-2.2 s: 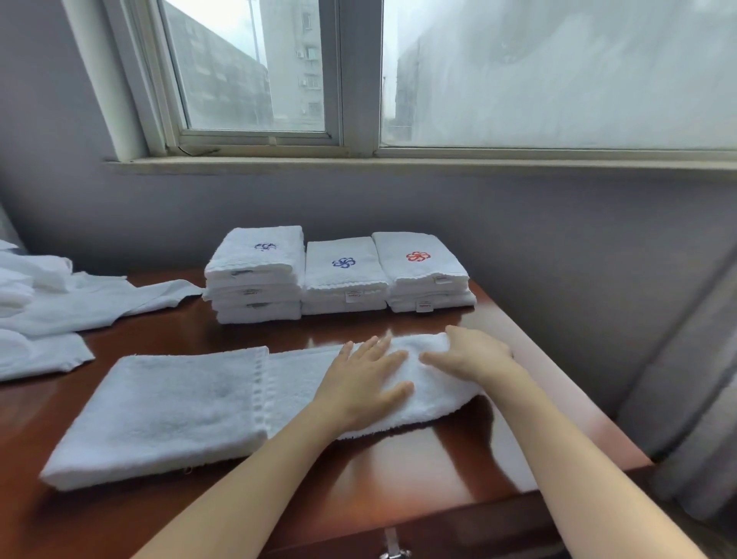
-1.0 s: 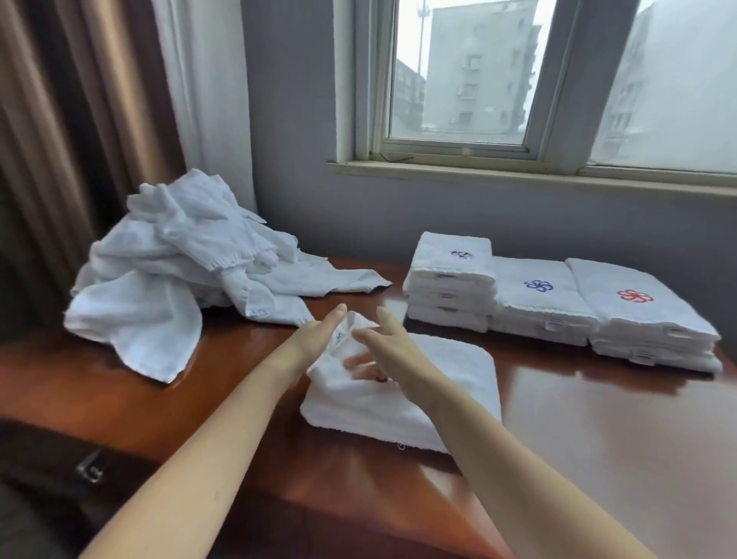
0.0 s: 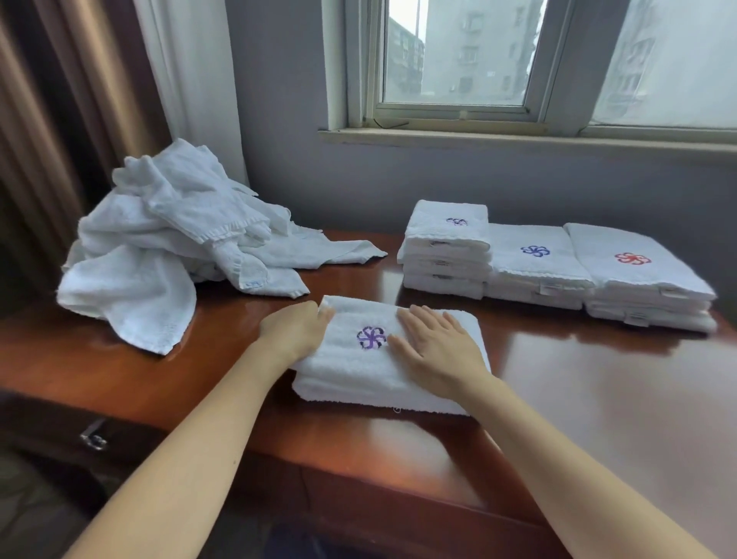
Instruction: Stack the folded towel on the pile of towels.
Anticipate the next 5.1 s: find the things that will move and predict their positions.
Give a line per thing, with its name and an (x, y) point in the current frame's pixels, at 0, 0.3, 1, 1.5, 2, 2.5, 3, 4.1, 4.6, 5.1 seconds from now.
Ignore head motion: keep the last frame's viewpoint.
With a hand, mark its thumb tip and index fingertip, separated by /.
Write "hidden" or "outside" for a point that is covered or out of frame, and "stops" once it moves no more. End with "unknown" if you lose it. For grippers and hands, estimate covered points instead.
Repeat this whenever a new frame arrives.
white towel with purple flower emblem: (386, 355) (384, 353) (389, 357) (419, 358) (451, 368) (459, 372) (493, 333) (537, 229) (525, 242) (533, 234)
left hand: (327, 299)/(313, 326) (330, 301)/(334, 282) (365, 318)/(368, 303) (398, 339)/(371, 323) (407, 395)/(411, 337) (415, 413)/(424, 342) (440, 380)/(460, 291) (505, 236)/(518, 187) (503, 235)/(515, 241) (438, 250)/(440, 225)
right hand: (392, 334)/(400, 314) (376, 361)/(395, 309) (414, 350)/(415, 316) (467, 377)/(465, 379) (512, 384)/(508, 346) (522, 416)/(502, 356) (576, 396)/(562, 307) (595, 247)/(587, 200) (581, 250)/(563, 239) (473, 242)/(459, 213)

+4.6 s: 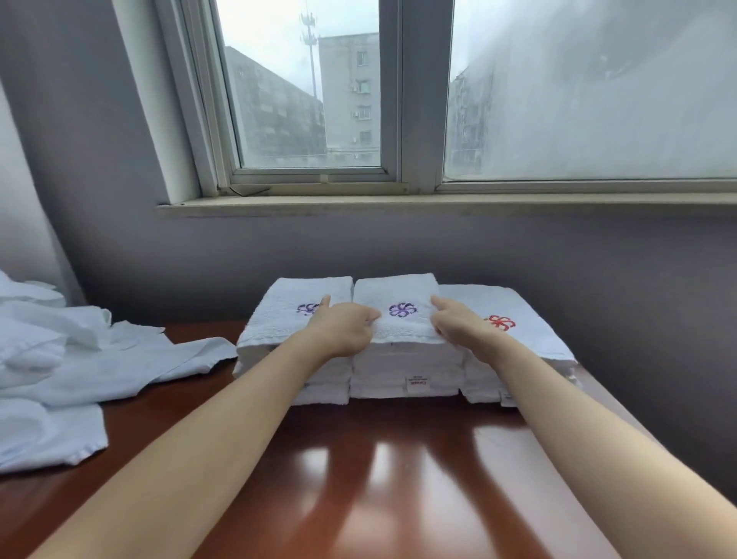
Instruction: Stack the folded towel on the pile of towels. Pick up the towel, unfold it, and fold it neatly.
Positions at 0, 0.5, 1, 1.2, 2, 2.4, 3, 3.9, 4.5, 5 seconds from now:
white towel with dark blue flower emblem: (29, 328) (29, 328) (29, 328) (29, 328) outside outside (182, 471) (284, 522) (287, 548) (270, 555)
left hand: (359, 322)/(378, 322) (257, 374)/(265, 333) outside outside outside outside (305, 544)/(317, 521) (241, 528)/(277, 512) outside outside/(365, 493)
right hand: (445, 325)/(430, 311) (300, 358)/(281, 317) (1, 426)/outside outside outside (13, 409)/outside (442, 460)/(458, 493) (371, 543)/(383, 534) (433, 545)/outside (467, 518)/(478, 545)

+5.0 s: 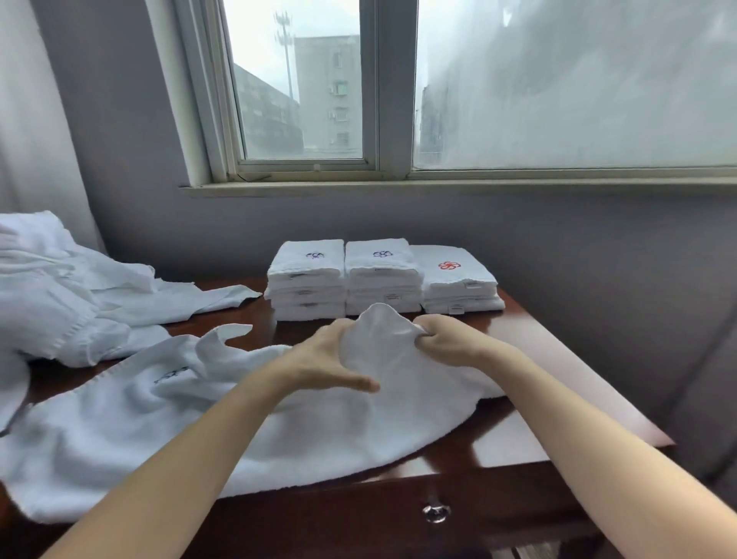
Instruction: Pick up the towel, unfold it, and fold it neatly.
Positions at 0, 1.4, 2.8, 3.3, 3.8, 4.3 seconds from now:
white towel with dark blue flower emblem: (294, 421) (310, 400) (367, 426) (335, 430) (324, 408) (320, 407)
left hand: (377, 384)/(363, 332) (384, 360)/(394, 349) (334, 354)/(347, 350) (239, 376)/(243, 352) (234, 330)/(238, 336) (235, 335)/(239, 318)
right hand: (419, 337)/(424, 346) (433, 330)/(421, 318) (382, 346)/(374, 341) (269, 375)/(267, 351) (277, 338)/(277, 335) (281, 335)/(281, 334)

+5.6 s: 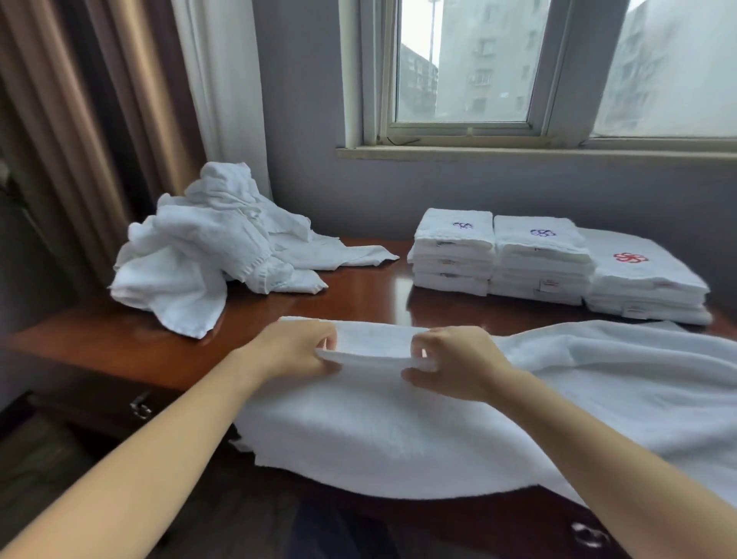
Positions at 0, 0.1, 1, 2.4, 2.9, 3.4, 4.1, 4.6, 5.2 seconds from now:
white towel with dark blue flower emblem: (484, 415) (485, 425) (460, 378) (487, 389) (490, 386) (481, 386) (455, 373) (471, 364) (486, 363)
left hand: (338, 363)/(324, 352) (355, 365)/(318, 365) (356, 321)/(344, 300) (574, 342)/(566, 310) (571, 344)/(561, 328) (592, 355)/(589, 339) (597, 381)/(598, 359) (605, 355)/(601, 332) (635, 375)/(644, 378)
right hand: (402, 369)/(419, 359) (400, 375)/(429, 377) (396, 331)/(391, 319) (628, 342)/(600, 310) (641, 352)/(631, 343) outside/(690, 344) (646, 393)/(638, 378) (652, 358)/(633, 333) (677, 425)/(672, 417)

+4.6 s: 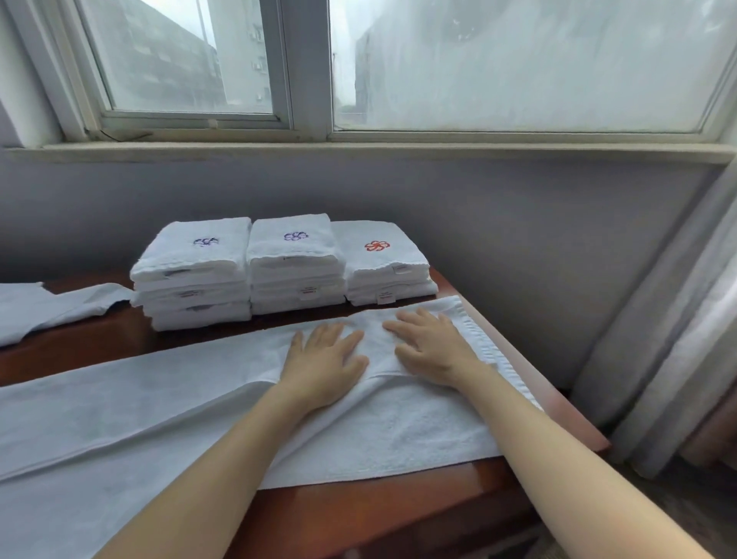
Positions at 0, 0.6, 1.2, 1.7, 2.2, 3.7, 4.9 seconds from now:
white towel with dark blue flower emblem: (236, 415) (227, 428) (189, 486) (223, 460) (268, 430) (275, 434) (221, 439)
left hand: (362, 354)/(360, 328) (377, 376)/(385, 376) (390, 462)/(401, 431) (401, 407)/(405, 398) (424, 349)/(423, 333) (392, 364)/(381, 333) (344, 375)/(340, 378)
right hand: (398, 343)/(384, 322) (409, 417)/(405, 410) (477, 423)/(463, 415) (465, 379)/(455, 380) (465, 321)/(461, 307) (430, 345)/(436, 321) (482, 383)/(467, 374)

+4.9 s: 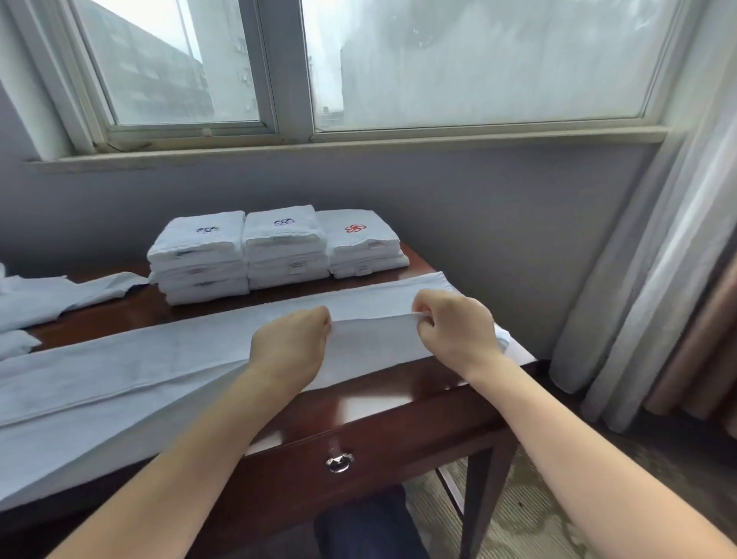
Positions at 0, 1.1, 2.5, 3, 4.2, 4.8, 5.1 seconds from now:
white towel with dark blue flower emblem: (230, 363) (250, 347) (292, 349) (253, 363) (230, 373) (220, 374) (227, 369)
left hand: (323, 315)/(321, 321) (323, 293)/(327, 291) (90, 388)/(111, 384) outside/(24, 417) (89, 373)/(97, 346) (69, 389)/(63, 363) (112, 372)/(111, 350)
right hand: (431, 316)/(420, 311) (352, 298)/(349, 284) (134, 433)/(98, 412) (107, 443)/(43, 443) (140, 341)/(115, 346) (94, 377)/(103, 357) (167, 359)/(169, 334)

